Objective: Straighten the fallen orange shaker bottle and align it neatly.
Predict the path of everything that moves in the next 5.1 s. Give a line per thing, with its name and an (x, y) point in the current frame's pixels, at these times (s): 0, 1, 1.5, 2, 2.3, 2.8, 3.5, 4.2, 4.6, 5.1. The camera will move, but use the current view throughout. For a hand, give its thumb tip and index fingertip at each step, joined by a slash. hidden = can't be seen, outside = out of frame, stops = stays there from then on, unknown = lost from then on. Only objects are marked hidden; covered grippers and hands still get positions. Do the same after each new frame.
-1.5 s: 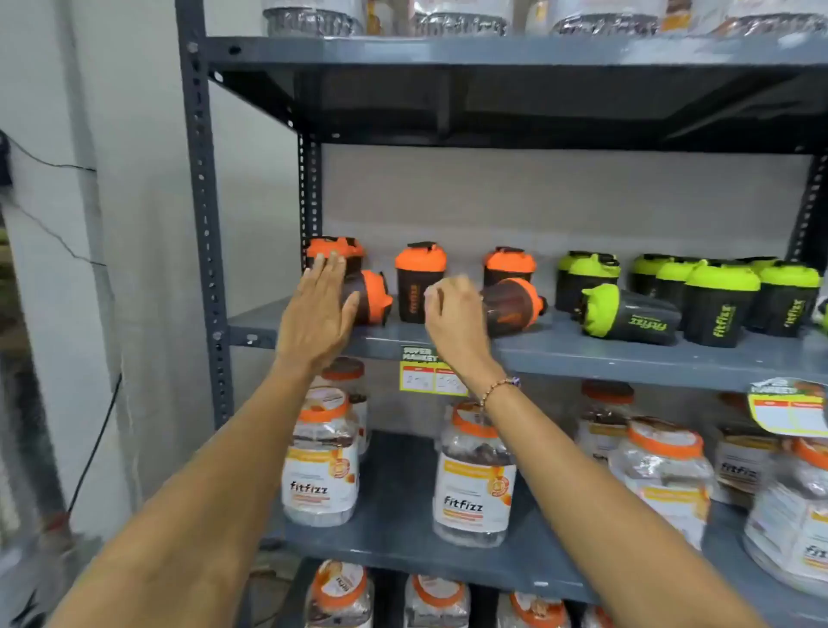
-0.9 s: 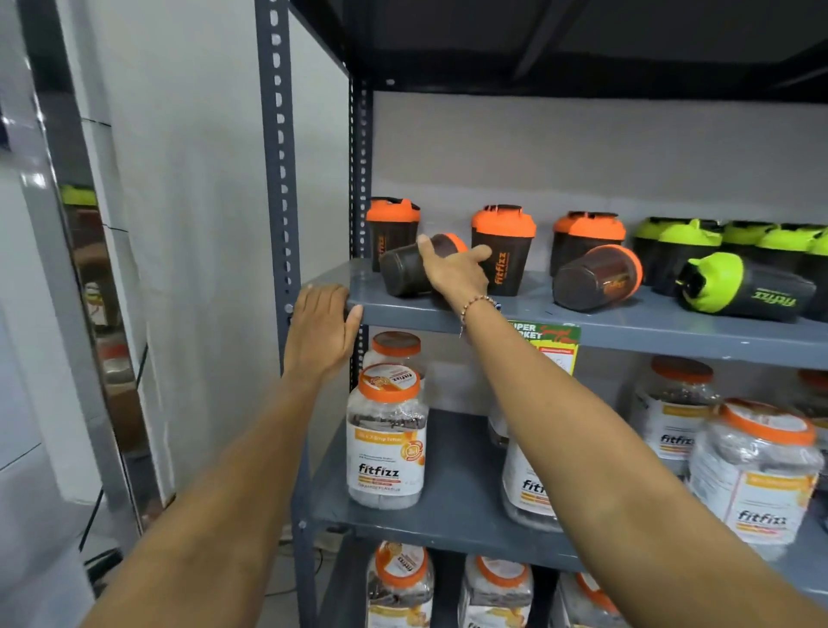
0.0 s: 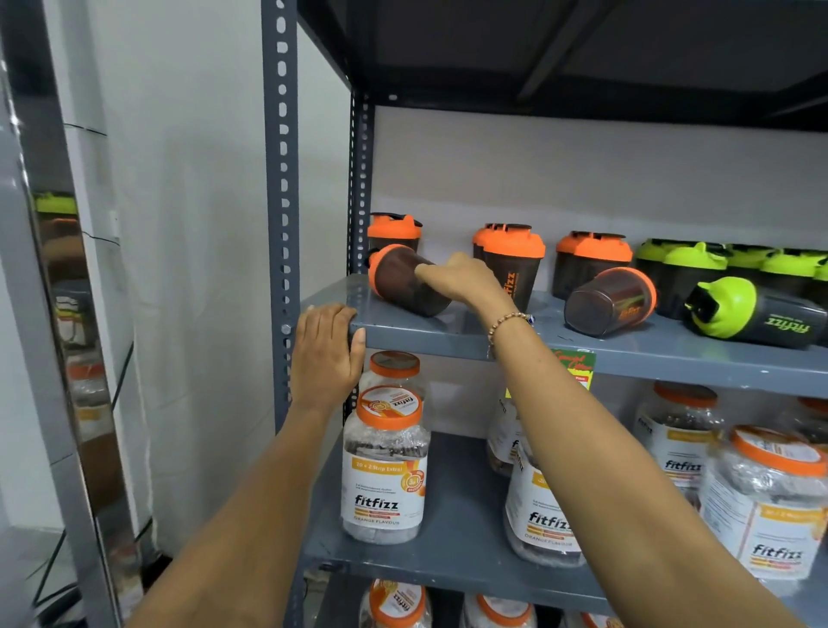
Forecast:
black shaker bottle with orange lid: (408, 280) (409, 282) (416, 242) (397, 261) stops
black shaker bottle with orange lid: (609, 302) (609, 302) (609, 302) (609, 302) (609, 302) (604, 302) (600, 301) (634, 275) (613, 278) (614, 281)
left hand: (356, 329)/(346, 317) (355, 329)/(346, 318) (356, 330)/(346, 318) (355, 330)/(345, 318) (356, 327)/(349, 316) (498, 340)/(490, 330) (512, 348)/(500, 333) (562, 342)/(549, 341) stops
right hand: (421, 271)/(436, 287) (415, 266)/(426, 286) (404, 269)/(409, 269) (388, 305)/(398, 290) (401, 295)/(422, 278) (660, 284)/(676, 319) (616, 282)/(672, 272) (637, 298)/(640, 299) (599, 317)/(635, 302) (589, 322)/(643, 301)

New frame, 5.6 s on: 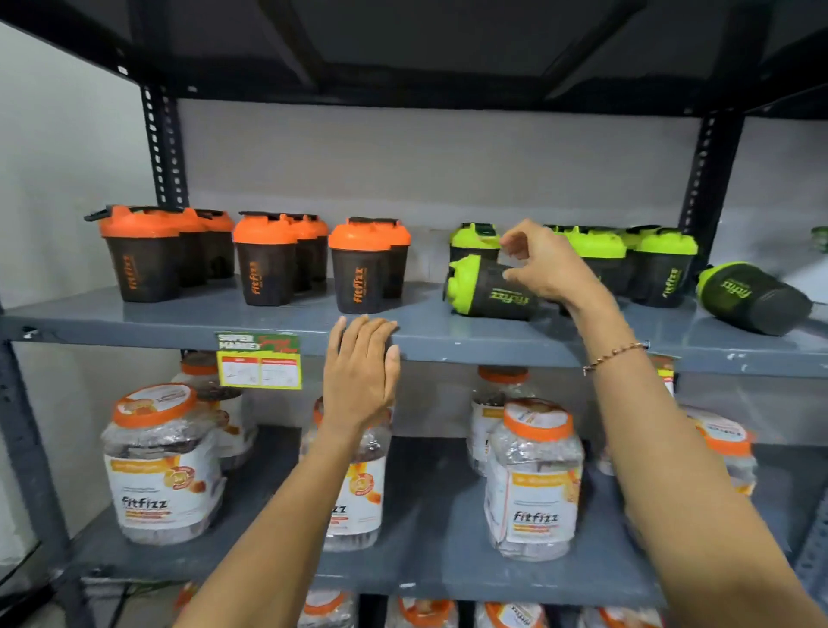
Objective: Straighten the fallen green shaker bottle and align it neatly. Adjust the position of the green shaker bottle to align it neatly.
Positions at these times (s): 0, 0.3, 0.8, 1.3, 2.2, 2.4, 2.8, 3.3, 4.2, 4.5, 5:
black shaker bottle with green lid: (494, 289) (490, 290) (485, 288) (503, 265) (499, 271) stops
black shaker bottle with green lid: (753, 298) (753, 298) (753, 298) (753, 298) (753, 298) (753, 298) (713, 297) (721, 281) (651, 275) (656, 274) (680, 277)
left hand: (388, 343)/(388, 329) (444, 338)/(434, 330) (443, 342)/(432, 330) (444, 347)/(434, 332) (477, 339)/(467, 335) (583, 346)/(567, 338) (599, 345)/(579, 337) (599, 344)/(579, 336) (592, 300)/(572, 317) (632, 300)/(549, 275) (604, 310)/(554, 294)
right hand: (507, 274)/(504, 244) (526, 305)/(520, 252) (506, 314)/(511, 266) (499, 281)/(492, 287) (529, 289)/(546, 274) (680, 258)/(669, 254) (780, 259)/(792, 288) (769, 270)/(760, 289) (674, 321)/(678, 299) (658, 308)/(701, 288) (682, 312)/(730, 290)

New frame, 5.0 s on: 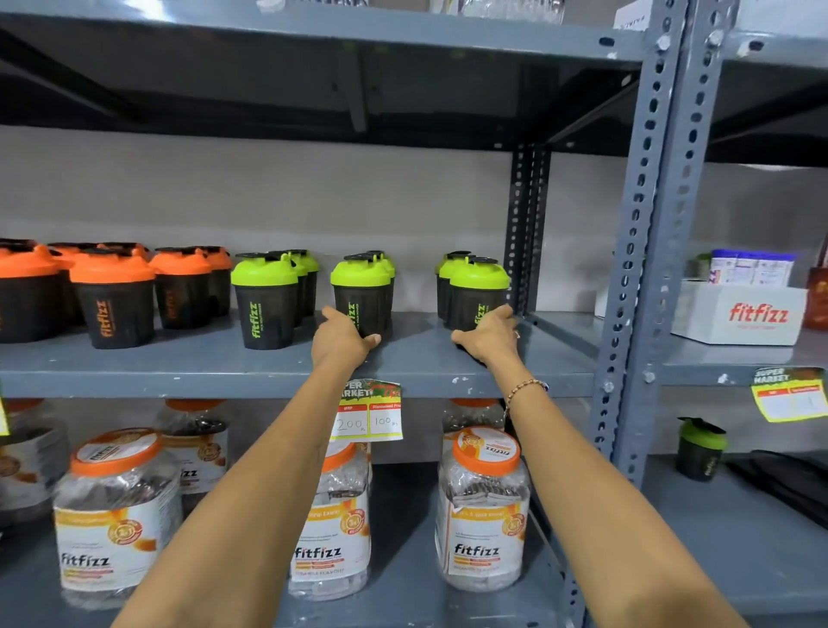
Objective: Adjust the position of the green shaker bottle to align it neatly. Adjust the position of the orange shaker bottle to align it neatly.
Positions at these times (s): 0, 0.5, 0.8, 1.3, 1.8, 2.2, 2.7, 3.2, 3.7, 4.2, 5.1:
black shaker bottle with green lid: (265, 300) (265, 300) (265, 300) (265, 300) (265, 292) (253, 294) (250, 295) (250, 294) (249, 299) (257, 293) (246, 297)
left hand: (376, 336)/(333, 321) (375, 336)/(334, 323) (377, 335)/(334, 321) (374, 333)/(327, 315) (301, 323)/(227, 294) (278, 329)/(229, 309) (269, 335)/(230, 315) (269, 335)/(232, 316) (222, 336)/(191, 315) (28, 320)/outside (27, 333)/outside
right hand: (451, 336)/(501, 313) (451, 335)/(496, 318) (450, 334)/(495, 317) (456, 322)/(513, 303) (322, 327)/(399, 306) (334, 331)/(388, 314) (333, 334)/(389, 315) (332, 335)/(385, 317) (336, 310)/(353, 298) (197, 328)/(286, 310) (178, 310)/(219, 304)

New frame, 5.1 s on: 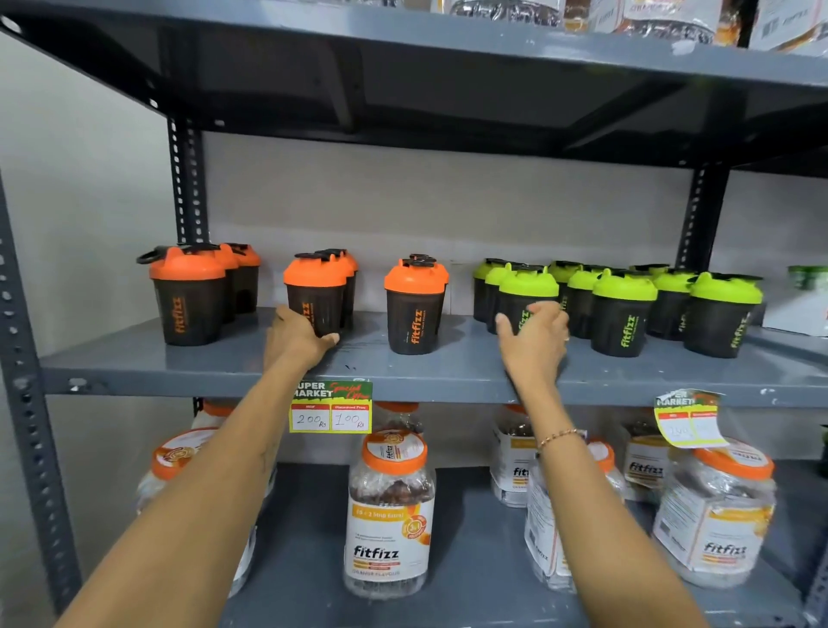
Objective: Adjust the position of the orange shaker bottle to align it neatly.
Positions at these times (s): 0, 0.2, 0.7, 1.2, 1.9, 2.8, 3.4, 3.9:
black shaker bottle with orange lid: (189, 297) (189, 297) (189, 297) (189, 297) (200, 283) (198, 287) (199, 287) (192, 288)
black shaker bottle with orange lid: (415, 306) (419, 301) (431, 300) (432, 300) (426, 302) stops
left hand: (336, 334)/(289, 318) (336, 329)/(293, 315) (336, 329)/(294, 316) (335, 330)/(294, 317) (212, 297)/(150, 271) (202, 323)/(158, 306) (200, 323)/(162, 311) (194, 330)/(138, 317)
right hand: (497, 315)/(532, 311) (406, 320)/(456, 310) (405, 329)/(452, 313) (406, 337)/(455, 315) (309, 316)/(358, 304) (291, 327)/(349, 314) (293, 327)/(343, 315) (277, 327)/(342, 317)

